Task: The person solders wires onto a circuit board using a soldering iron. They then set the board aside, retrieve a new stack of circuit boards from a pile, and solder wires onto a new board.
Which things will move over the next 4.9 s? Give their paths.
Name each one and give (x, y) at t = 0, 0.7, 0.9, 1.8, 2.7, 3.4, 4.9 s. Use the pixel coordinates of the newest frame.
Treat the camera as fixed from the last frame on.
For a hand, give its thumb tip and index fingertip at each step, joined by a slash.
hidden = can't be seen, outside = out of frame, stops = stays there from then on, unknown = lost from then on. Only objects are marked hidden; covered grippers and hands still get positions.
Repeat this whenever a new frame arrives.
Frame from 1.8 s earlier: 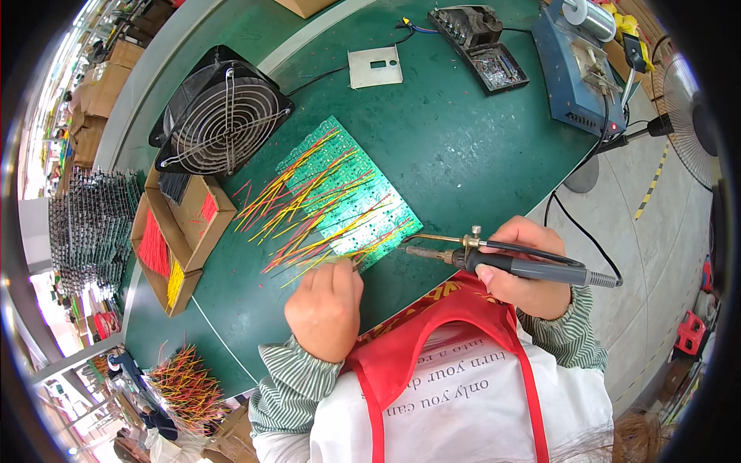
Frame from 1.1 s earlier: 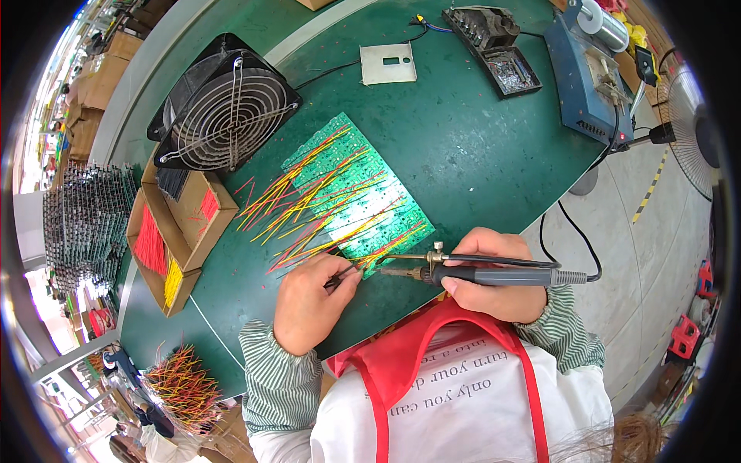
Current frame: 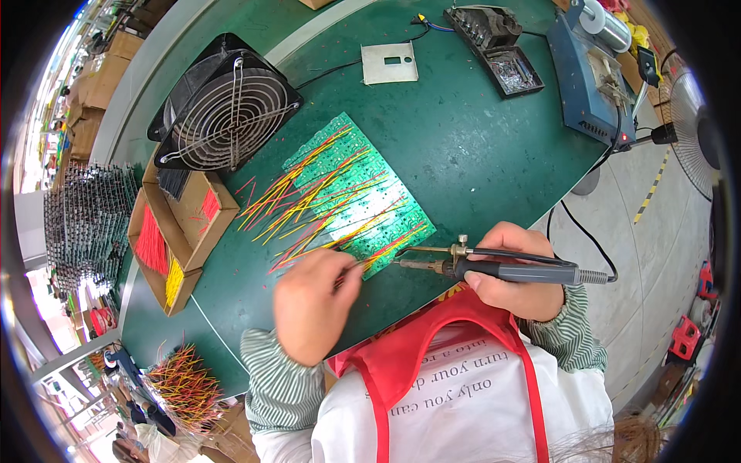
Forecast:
grey soldering iron: (500, 271) (501, 265) (508, 265) (520, 255) (536, 249) (532, 230) (476, 207)
bunch of black wires: (345, 277) (359, 268) (350, 265) hidden (394, 244) (382, 247) hidden
left hand: (346, 265)/(341, 263) (371, 266)/(364, 260) (352, 259)/(345, 255) unknown
right hand: (469, 278)/(481, 262) (469, 274)/(480, 257) (479, 272)/(488, 255) (491, 262)/(499, 246) (508, 252)/(517, 237) (509, 234)/(517, 221) (448, 212)/(457, 193)

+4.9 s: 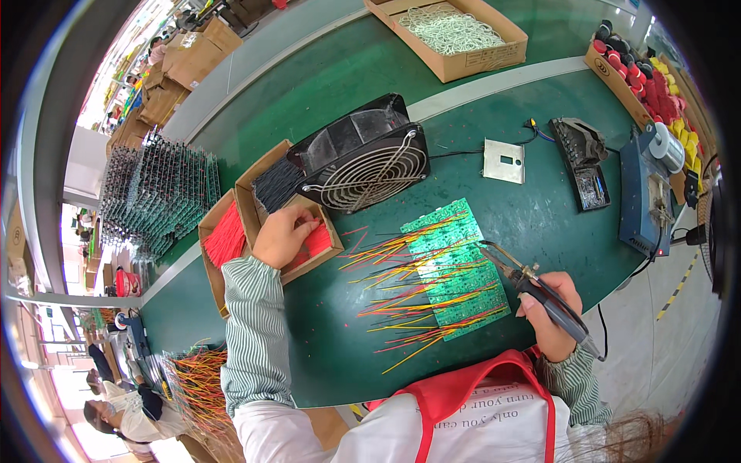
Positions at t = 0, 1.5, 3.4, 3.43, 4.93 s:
grey soldering iron: (545, 300) (546, 312) (535, 275) (535, 275) (568, 270)
bunch of short red wires: (314, 231) (427, 256) (428, 257) (428, 257) (469, 241)
left hand: (313, 228)/(309, 224) (416, 266)/(414, 258) (439, 259)/(433, 254) (439, 259)/(433, 254) (465, 245)/(461, 240)
right hand: (525, 300)/(534, 286) (524, 324)/(540, 299) (512, 276)/(518, 265) (512, 276)/(518, 265) (544, 271)/(550, 261)

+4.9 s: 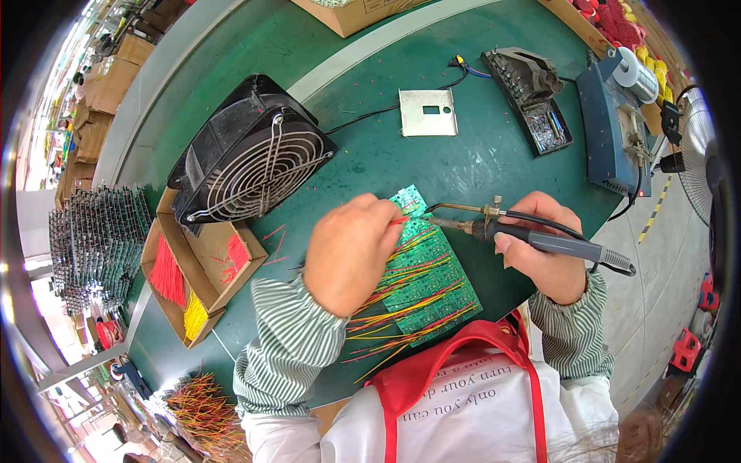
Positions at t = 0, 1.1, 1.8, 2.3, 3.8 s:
grey soldering iron: (529, 237) (537, 261) (503, 290) (519, 283) (506, 278)
bunch of short red wires: (398, 220) (377, 229) (366, 279) (376, 285) (381, 268)
left hand: (395, 226)/(388, 220) (375, 240)/(369, 236) (369, 285)/(366, 279) (383, 287)/(379, 282) (384, 273)/(376, 271)
right hand: (498, 243)/(505, 228) (510, 264)/(517, 248) (476, 296)/(486, 278) (491, 288)/(500, 269) (477, 284)/(485, 268)

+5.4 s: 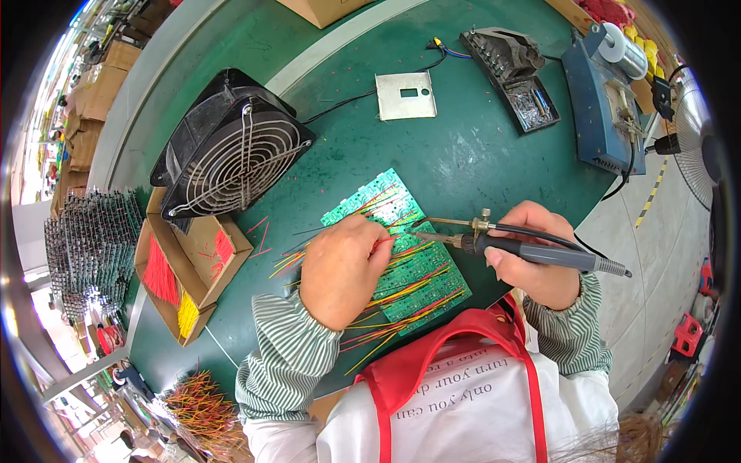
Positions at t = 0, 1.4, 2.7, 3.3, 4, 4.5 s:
grey soldering iron: (519, 250) (536, 261) (507, 293) (502, 289) (526, 281) (528, 278)
bunch of short red wires: (386, 240) (382, 234) (377, 283) (387, 276) (397, 268) (399, 267)
left hand: (386, 244)/(378, 242) (390, 237)/(383, 233) (371, 288)/(367, 282) (384, 279)/(377, 279) (399, 273)/(392, 272) (399, 273)/(390, 272)
right hand: (490, 256)/(498, 238) (510, 266)/(518, 249) (477, 301)/(488, 285) (474, 295)/(485, 279) (500, 286)/(509, 270) (501, 284)/(510, 267)

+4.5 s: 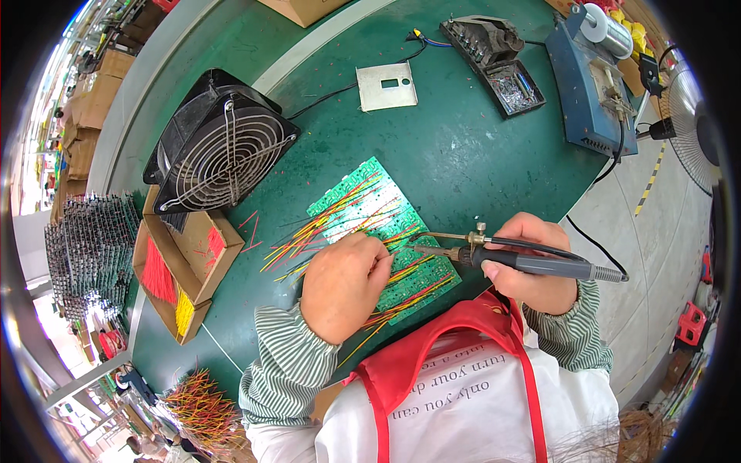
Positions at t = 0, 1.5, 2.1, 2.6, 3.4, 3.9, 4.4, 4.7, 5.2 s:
grey soldering iron: (516, 260) (532, 285) (483, 308) (495, 293) (508, 267) (507, 269) (520, 282) (521, 301) (506, 302)
bunch of short red wires: (387, 255) (376, 255) (371, 301) (367, 299) hidden hidden hidden hidden hidden
bunch of short red wires: hidden hidden hidden hidden (217, 230) (194, 241) (265, 281) (326, 300) (386, 288)
left hand: (387, 261)/(378, 260) (374, 265)/(372, 260) (369, 303)/(364, 300) (364, 304)/(359, 299) (217, 227)/(211, 226) (194, 240)/(195, 239) (264, 284)/(262, 279) (309, 304)/(307, 294) (384, 293)/(377, 289)
right hand: (488, 267)/(497, 250) (505, 289)/(516, 271) (456, 316)/(464, 296) (469, 300)/(479, 282) (486, 277)/(494, 259) (483, 278)/(491, 259) (490, 291)/(501, 269) (496, 308)/(504, 288) (481, 310)/(491, 293)

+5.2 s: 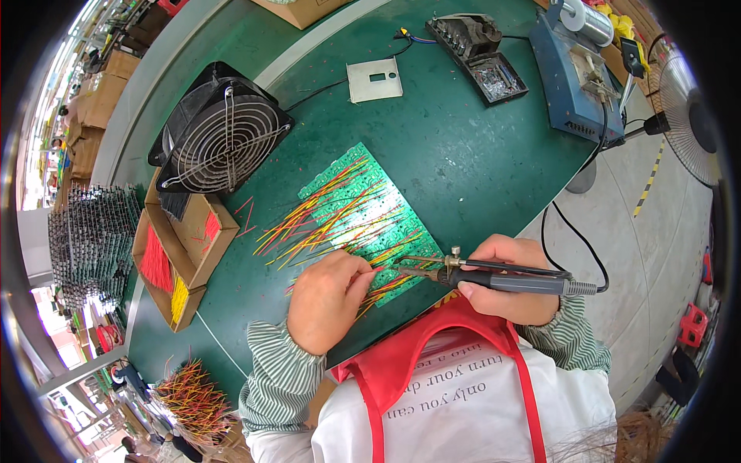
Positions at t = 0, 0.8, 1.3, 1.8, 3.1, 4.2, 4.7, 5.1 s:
grey soldering iron: (492, 280) (504, 275) (509, 268) (518, 266) (500, 311) (505, 305) (509, 297) (526, 274)
bunch of short red wires: (373, 271) (363, 275) (391, 259) (387, 253) (380, 305) (392, 293) (393, 290) hidden
left hand: (371, 276)/(364, 272) (359, 280)/(352, 275) (392, 265)/(384, 262) (383, 260)/(378, 257) (374, 308)/(371, 303) (389, 303)/(387, 297) (391, 296)/(386, 294) (277, 279)/(276, 276)
right hand: (466, 288)/(476, 271) (473, 280)/(486, 264) (482, 273)/(492, 259) (493, 271)/(501, 255) (477, 316)/(485, 298) (479, 313)/(489, 296) (482, 305)/(491, 287) (500, 281)/(510, 262)

